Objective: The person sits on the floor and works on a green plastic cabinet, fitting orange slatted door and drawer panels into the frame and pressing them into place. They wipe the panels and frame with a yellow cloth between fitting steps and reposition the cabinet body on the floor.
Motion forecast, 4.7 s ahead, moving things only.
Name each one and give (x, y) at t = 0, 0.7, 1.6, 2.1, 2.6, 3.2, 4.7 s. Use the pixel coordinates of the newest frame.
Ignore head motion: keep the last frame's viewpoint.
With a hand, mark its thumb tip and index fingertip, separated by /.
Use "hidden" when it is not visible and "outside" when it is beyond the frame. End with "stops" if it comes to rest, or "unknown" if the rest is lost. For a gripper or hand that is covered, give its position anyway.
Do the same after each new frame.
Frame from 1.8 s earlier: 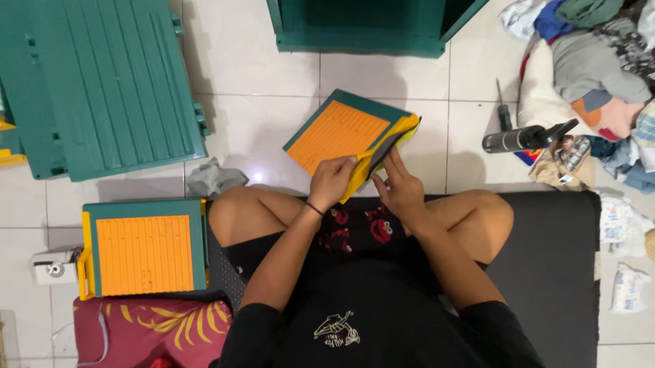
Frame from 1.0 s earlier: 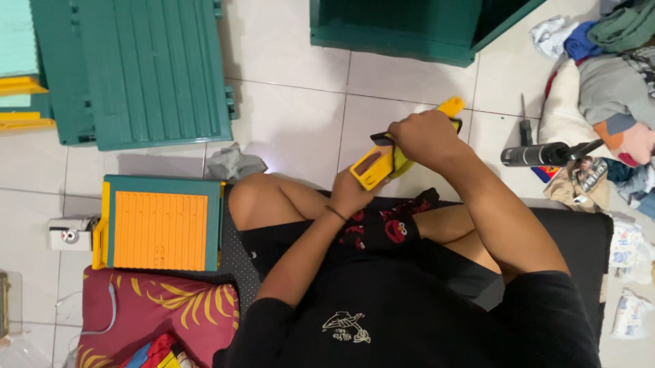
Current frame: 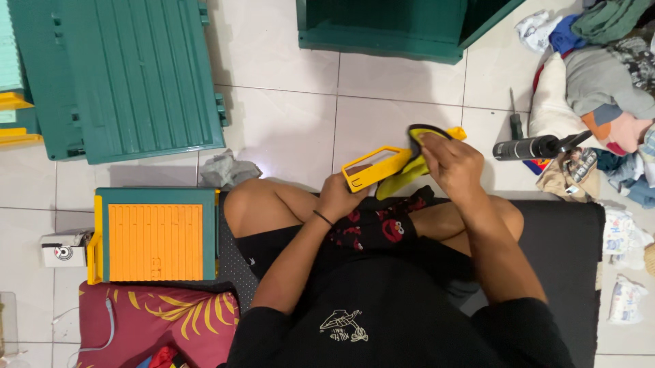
green door panel with orange slats: (399, 162) (395, 177) (384, 146) (373, 157) (358, 173) (371, 178) (344, 137)
yellow and grey cloth: (418, 159) (431, 163) (437, 165) (451, 152) (423, 149) (441, 137) (430, 145)
left hand: (369, 186)/(369, 166) (364, 193)/(368, 175) (341, 156)/(340, 137) (340, 168)/(336, 153) (346, 167)/(349, 143) (335, 170)/(338, 147) (280, 150)/(264, 139)
right hand: (424, 146)/(423, 138) (443, 161)/(443, 146) (460, 159)/(455, 160) (403, 143)/(408, 121) (354, 166)/(365, 143) (421, 129)/(412, 130) (455, 120)/(430, 115)

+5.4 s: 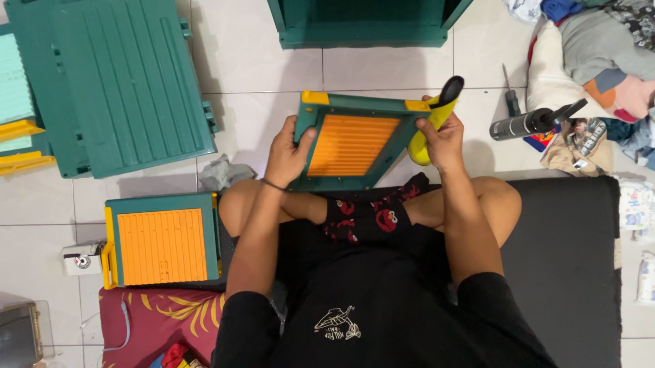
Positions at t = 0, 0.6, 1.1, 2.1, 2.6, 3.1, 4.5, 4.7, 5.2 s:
green door panel with orange slats: (353, 143) (338, 146) (352, 182) (375, 155) (377, 141) (392, 139) (356, 168) (352, 161) (355, 162)
yellow and grey cloth: (434, 121) (453, 116) (365, 131) (353, 137) (367, 157) (383, 138) (368, 148) (379, 147) (367, 143)
left hand: (313, 131)/(307, 123) (289, 120)/(282, 122) (331, 153)/(312, 139) (354, 171)/(354, 152) (357, 175)/(342, 147) (375, 167)/(374, 151) (340, 165)/(333, 136) (337, 167)/(332, 152) (341, 167)/(335, 154)
right hand: (416, 115)/(425, 94) (483, 126)/(475, 103) (332, 144)/(332, 146) (349, 174)/(335, 153) (356, 182)/(351, 173) (366, 162)/(366, 149) (354, 168)/(347, 157) (382, 145)/(378, 152) (348, 150)/(358, 132)

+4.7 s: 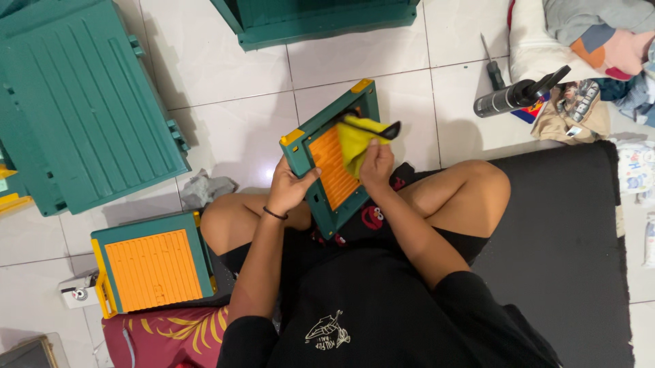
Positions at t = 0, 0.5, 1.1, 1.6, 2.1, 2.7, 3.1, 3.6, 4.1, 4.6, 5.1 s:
green door panel with orange slats: (333, 162) (335, 162) (332, 162) (330, 159) (331, 157) (332, 158) (334, 156) (333, 155) (338, 158) (328, 177) (320, 176)
yellow and grey cloth: (360, 141) (343, 141) (333, 147) (351, 139) (342, 137) (364, 127) (370, 115) (369, 157) (363, 127) (362, 99) (383, 138)
left hand: (317, 169)/(310, 154) (322, 168)/(314, 156) (317, 164)/(309, 153) (313, 168)/(305, 159) (315, 166)/(307, 158) (309, 167)/(303, 161) (316, 171)/(311, 166) (314, 169)/(311, 167) (319, 174)/(312, 154) (292, 189)/(288, 157) (273, 192)/(275, 163)
right hand: (363, 139)/(360, 147) (325, 151)/(332, 132) (332, 158)/(334, 131) (344, 146)/(344, 137) (337, 154)/(338, 150) (352, 114)/(358, 93) (354, 102)/(369, 78) (361, 126)/(376, 113) (371, 70)/(361, 72) (399, 67)/(372, 58) (381, 131)/(379, 117)

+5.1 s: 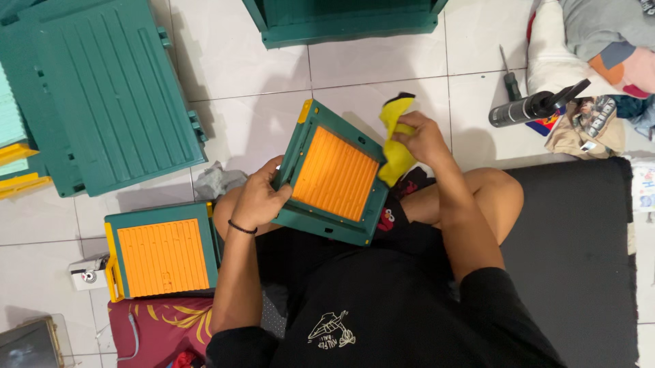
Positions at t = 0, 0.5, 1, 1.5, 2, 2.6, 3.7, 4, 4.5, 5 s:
green door panel with orange slats: (334, 174) (336, 175) (322, 132) (326, 124) (315, 132) (322, 147) (340, 153) (339, 155) (351, 157) (353, 156)
yellow and grey cloth: (397, 141) (416, 122) (400, 118) (404, 154) (405, 149) (390, 101) (344, 102) (337, 113) (323, 115) (330, 112)
left hand: (287, 186)/(290, 158) (287, 184)/(290, 158) (283, 164)/(277, 129) (299, 155)/(291, 121) (288, 160)/(278, 132) (291, 168)/(275, 130) (311, 170)/(297, 132) (309, 173)/(294, 132) (324, 176)/(308, 139) (323, 173)/(309, 136)
right hand: (395, 135)/(394, 120) (432, 126)/(423, 120) (439, 124)/(438, 116) (408, 169)/(410, 165) (409, 134)/(419, 138) (420, 96)/(399, 85) (319, 84)/(315, 83) (326, 87)/(325, 92) (315, 93)/(313, 98) (307, 91)/(310, 103)

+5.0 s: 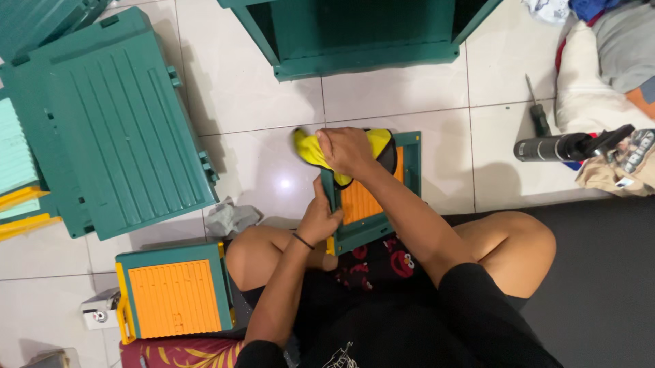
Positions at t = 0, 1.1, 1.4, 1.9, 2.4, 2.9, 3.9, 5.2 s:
green door panel with orange slats: (368, 192) (363, 191) (364, 184) (368, 184) (363, 189) (366, 184) (372, 182) (395, 185)
yellow and grey cloth: (346, 153) (395, 149) (401, 157) (364, 161) (360, 175) (360, 202) (360, 199) (387, 177)
left hand: (338, 211)/(322, 172) (333, 213)/(317, 182) (327, 202)/(312, 173) (333, 207)/(321, 173) (327, 212)/(315, 182) (320, 192)/(322, 177) (329, 192)/(339, 188) (384, 215)/(381, 200)
right hand: (322, 133)/(325, 142) (405, 120)/(403, 121) (398, 145)/(416, 131) (348, 182)/(345, 161) (349, 192)/(343, 181) (355, 220)/(353, 212) (369, 218)/(361, 206) (394, 169)/(383, 162)

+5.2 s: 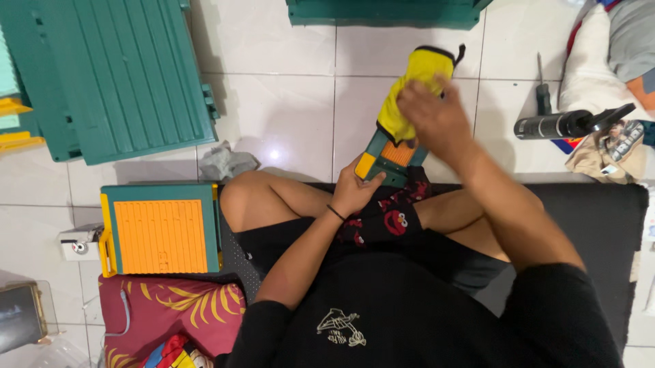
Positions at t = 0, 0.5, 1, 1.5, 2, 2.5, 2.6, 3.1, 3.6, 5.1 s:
green door panel with orange slats: (397, 145) (418, 118) (411, 135) (418, 132) (420, 130) (379, 103) (369, 103) (356, 143) (405, 116) (430, 103)
yellow and grey cloth: (418, 90) (399, 124) (426, 103) (429, 111) (468, 72) (470, 123) (486, 126) stops
left hand: (383, 174)/(381, 159) (384, 171)/(381, 152) (392, 171)/(391, 151) (395, 170)/(392, 150) (400, 167)/(399, 143) (336, 148)/(333, 134) (315, 144)/(310, 124) (275, 151)/(288, 112) (332, 166)/(328, 131) outside
right hand: (401, 124)/(392, 115) (394, 147)/(381, 138) (420, 125)/(414, 120) (415, 147)/(403, 130) (455, 108)/(442, 84) (476, 126)/(497, 109) (455, 122)/(490, 95) (431, 151)/(434, 133) (449, 132)/(455, 112) (481, 116)/(464, 105)

